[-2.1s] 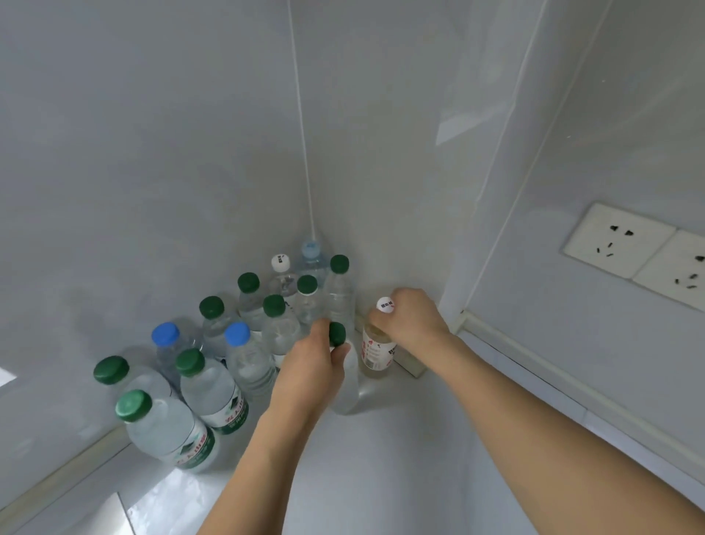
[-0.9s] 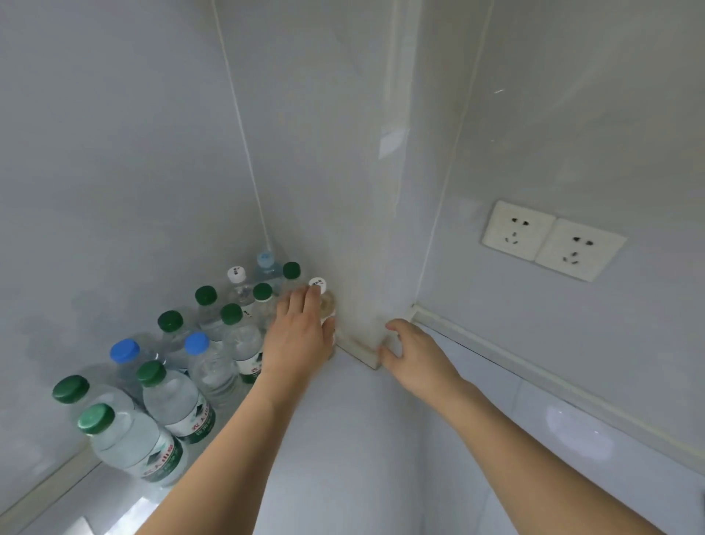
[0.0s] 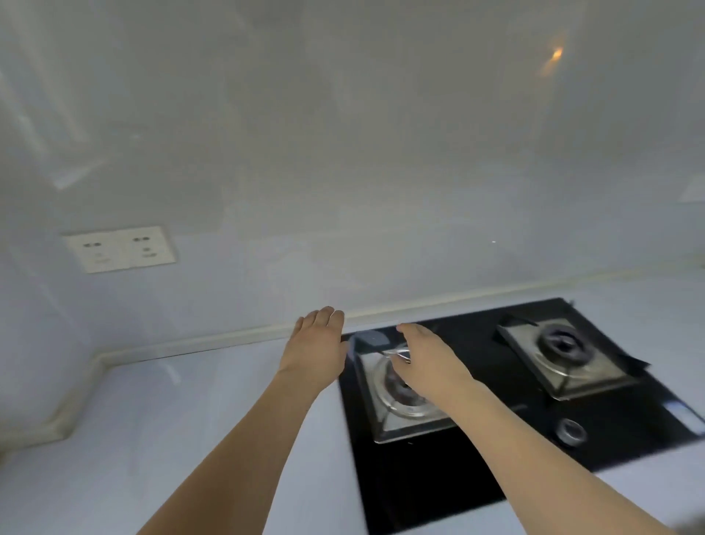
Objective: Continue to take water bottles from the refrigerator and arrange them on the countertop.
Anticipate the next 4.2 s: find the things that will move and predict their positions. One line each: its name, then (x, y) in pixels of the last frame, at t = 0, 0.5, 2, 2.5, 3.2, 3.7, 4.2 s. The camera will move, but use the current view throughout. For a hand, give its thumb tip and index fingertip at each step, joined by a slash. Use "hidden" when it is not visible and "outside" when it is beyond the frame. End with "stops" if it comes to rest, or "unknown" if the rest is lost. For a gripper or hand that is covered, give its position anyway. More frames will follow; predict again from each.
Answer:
left hand: (346, 334)/(340, 306) (694, 377)/(691, 341) outside outside outside outside outside
right hand: (394, 350)/(396, 323) outside outside outside outside outside outside

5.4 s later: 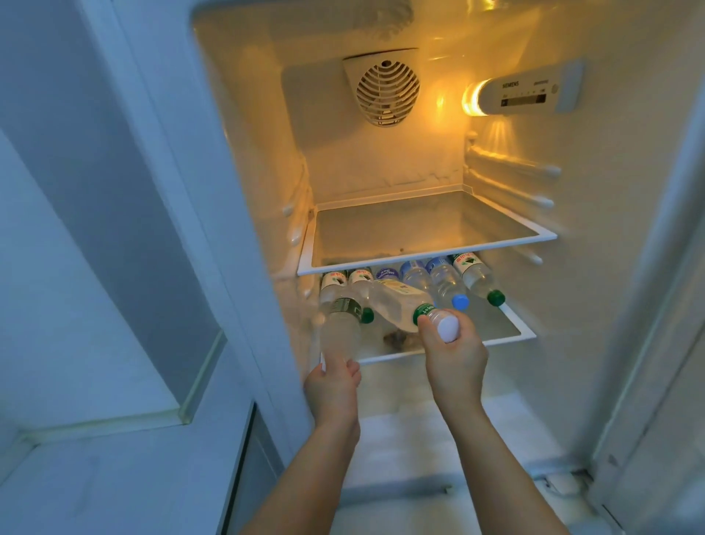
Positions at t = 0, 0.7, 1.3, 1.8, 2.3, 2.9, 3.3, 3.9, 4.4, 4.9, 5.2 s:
white-capped water bottle with dark green label: (342, 329) outside outside hidden hidden hidden hidden hidden hidden hidden hidden
clear white-capped bottle with green neck band: (405, 306) (382, 508) outside hidden hidden hidden hidden hidden hidden hidden hidden
left hand: (340, 348)/(351, 357) outside outside unknown
right hand: (425, 315)/(435, 314) (398, 487)/(431, 512) outside unknown

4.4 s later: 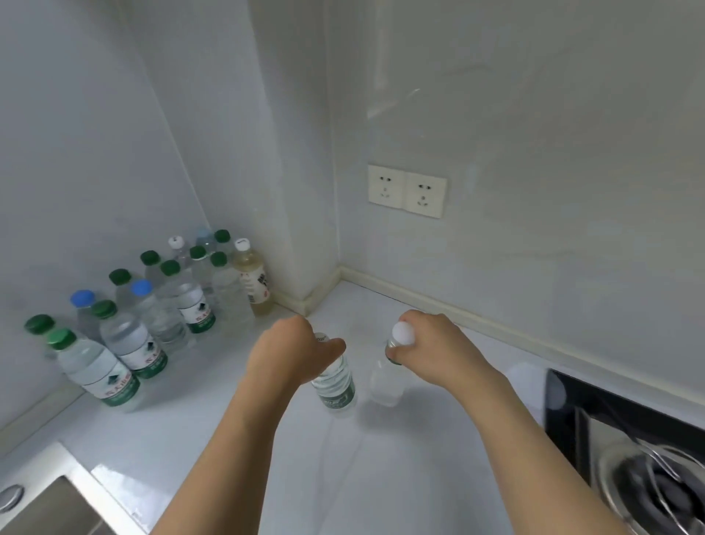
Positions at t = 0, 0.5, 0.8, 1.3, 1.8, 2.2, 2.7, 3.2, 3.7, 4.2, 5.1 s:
white-capped water bottle with dark green label: (332, 377) (218, 344) (195, 325) (176, 318) (171, 318) (173, 317) (176, 316) hidden hidden hidden hidden
clear white-capped bottle with green neck band: (391, 370) (260, 332) (233, 320) (207, 312) (206, 309) (203, 308) (203, 308) hidden hidden hidden hidden
left hand: (330, 342)/(306, 352) (214, 320)/(198, 331) (192, 305)/(178, 312) (173, 299)/(159, 308) (174, 297)/(161, 304) (184, 277)/(160, 280) (367, 313)/(365, 287) (630, 443)/(633, 403) outside unknown
right hand: (393, 349)/(402, 341) (264, 315)/(260, 303) (229, 309)/(221, 300) (203, 297)/(191, 290) (203, 301)/(182, 278) (245, 306)/(243, 284) (400, 340)/(411, 317) (703, 528)/(696, 489) unknown

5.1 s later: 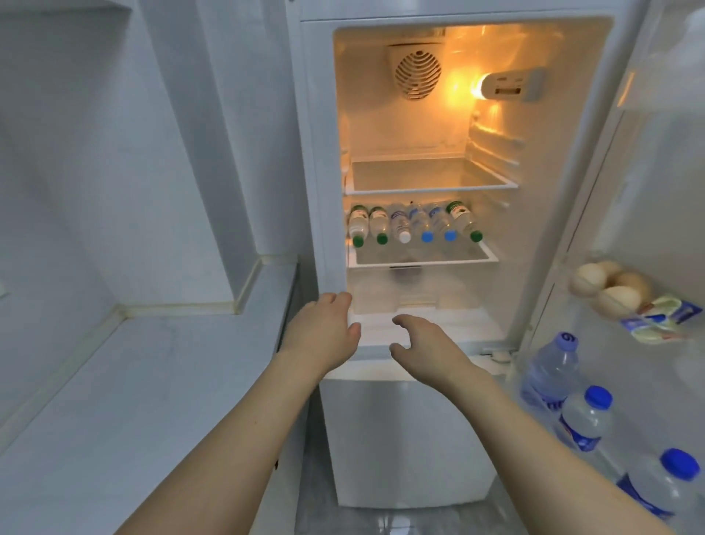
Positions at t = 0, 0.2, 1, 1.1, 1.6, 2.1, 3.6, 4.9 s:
green-capped water bottle with white and green label: (358, 224) (358, 224) (358, 224) (358, 224) (360, 222) (363, 234) (373, 233) (259, 370)
green-capped water bottle with white and green label: (379, 224) (379, 224) (379, 224) (379, 224) (379, 224) (379, 224) (404, 228) (310, 340)
left hand: (356, 317)/(348, 292) (379, 291)/(371, 274) (372, 244)/(361, 242) (371, 242)/(362, 242) (362, 238)/(356, 241) (369, 255)/(362, 258) (376, 218)/(365, 218) (247, 317)/(232, 331)
right hand: (396, 341)/(396, 313) (411, 312)/(413, 291) (408, 250)/(406, 249) (407, 250)/(404, 249) (407, 246)/(403, 246) (401, 247)/(399, 243) (409, 193)/(416, 191) (297, 304)/(305, 296)

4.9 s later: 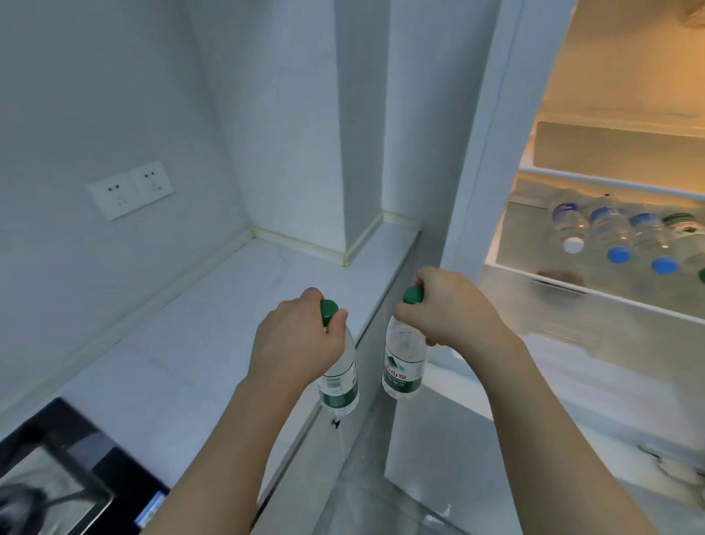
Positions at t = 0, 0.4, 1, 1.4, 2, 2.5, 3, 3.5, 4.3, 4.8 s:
green-capped water bottle with white and green label: (337, 366) (237, 369) outside hidden hidden hidden hidden hidden hidden hidden
green-capped water bottle with white and green label: (405, 351) (301, 347) (111, 491) outside hidden hidden hidden hidden hidden hidden
left hand: (341, 303)/(321, 312) (221, 321)/(201, 333) outside unknown
right hand: (404, 307)/(418, 301) (289, 319)/(292, 309) (84, 460)/(87, 438) outside unknown

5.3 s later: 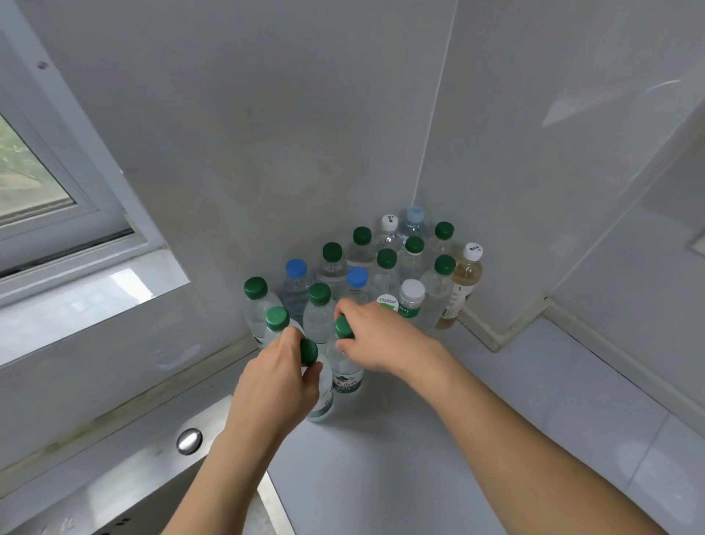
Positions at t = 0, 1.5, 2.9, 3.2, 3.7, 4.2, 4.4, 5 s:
green-capped water bottle with white and green label: (317, 386) (329, 421) hidden hidden hidden hidden hidden hidden
green-capped water bottle with white and green label: (346, 360) (371, 389) hidden hidden hidden hidden hidden hidden
left hand: (320, 356)/(300, 350) (530, 389)/(520, 318) unknown
right hand: (340, 337)/(341, 319) (600, 418)/(625, 348) unknown

